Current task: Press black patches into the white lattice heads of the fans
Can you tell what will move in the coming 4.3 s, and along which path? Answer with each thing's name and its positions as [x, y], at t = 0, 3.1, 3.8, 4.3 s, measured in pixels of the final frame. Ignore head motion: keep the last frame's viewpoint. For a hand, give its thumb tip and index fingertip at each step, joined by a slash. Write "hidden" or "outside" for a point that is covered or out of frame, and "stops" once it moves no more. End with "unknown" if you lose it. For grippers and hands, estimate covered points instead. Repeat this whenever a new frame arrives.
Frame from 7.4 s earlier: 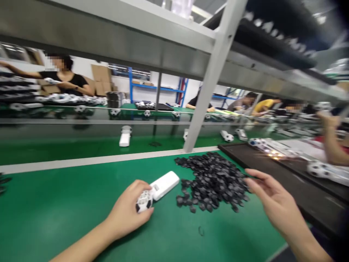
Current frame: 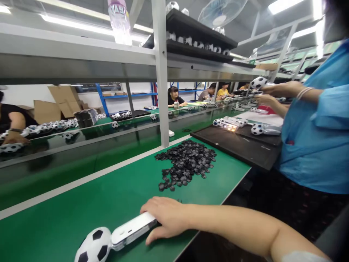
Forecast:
white soccer-ball handheld fan: [117, 238] [94, 192] [108, 174] [127, 144]
right hand: [145, 247]/[142, 218] [127, 193]/[129, 198] [174, 175]/[175, 165] [217, 153]/[219, 151]

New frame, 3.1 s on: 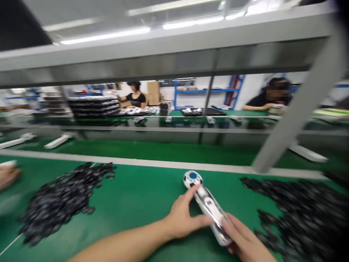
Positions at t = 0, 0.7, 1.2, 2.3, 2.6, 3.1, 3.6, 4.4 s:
white soccer-ball handheld fan: [206, 205] [195, 176] [204, 145] [269, 149] stops
pile of black pentagon patches: [305, 215] [305, 215] [305, 215] [322, 233] [319, 237] [326, 248] [321, 251] [318, 246]
left hand: [214, 225]/[199, 185] [205, 176]/[194, 164] [211, 151]/[199, 139] [334, 185]/[319, 173] [345, 188]/[332, 178] [343, 196]/[335, 186] [324, 188]/[315, 183] [293, 167]/[295, 174]
right hand: [222, 217]/[214, 219] outside/[335, 239] outside outside/[331, 175] outside/[319, 178] [335, 190]/[315, 186] [321, 186]/[301, 184] [311, 177]/[287, 176]

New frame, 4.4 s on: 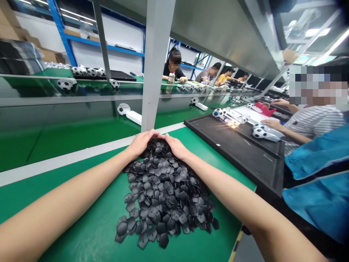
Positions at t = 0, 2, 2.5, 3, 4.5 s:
pile of black pentagon patches: [165, 191] [111, 243] stops

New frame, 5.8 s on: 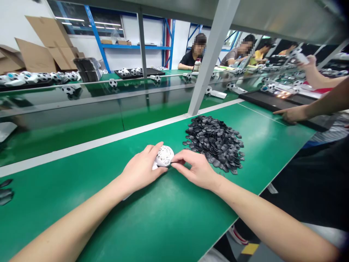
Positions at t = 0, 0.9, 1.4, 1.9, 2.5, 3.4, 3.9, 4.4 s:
white soccer-ball handheld fan: [151, 170] [150, 169] [151, 171] [138, 153] [140, 154] [126, 163] stops
black pentagon patch: [171, 163] [166, 164] [167, 165] [150, 162] [151, 163] [141, 172] stops
left hand: [165, 168]/[163, 143] [168, 166]/[164, 145] [164, 166]/[163, 146] [143, 158]/[161, 144] [144, 158]/[159, 144] [157, 178]/[152, 152] [157, 174]/[152, 154] [155, 174]/[151, 154]
right hand: [174, 165]/[172, 164] [169, 163]/[173, 157] [174, 151]/[174, 148] [176, 155]/[174, 156] [216, 171]/[203, 159] [159, 165]/[156, 166] [157, 168]/[157, 169] [156, 169]/[162, 168]

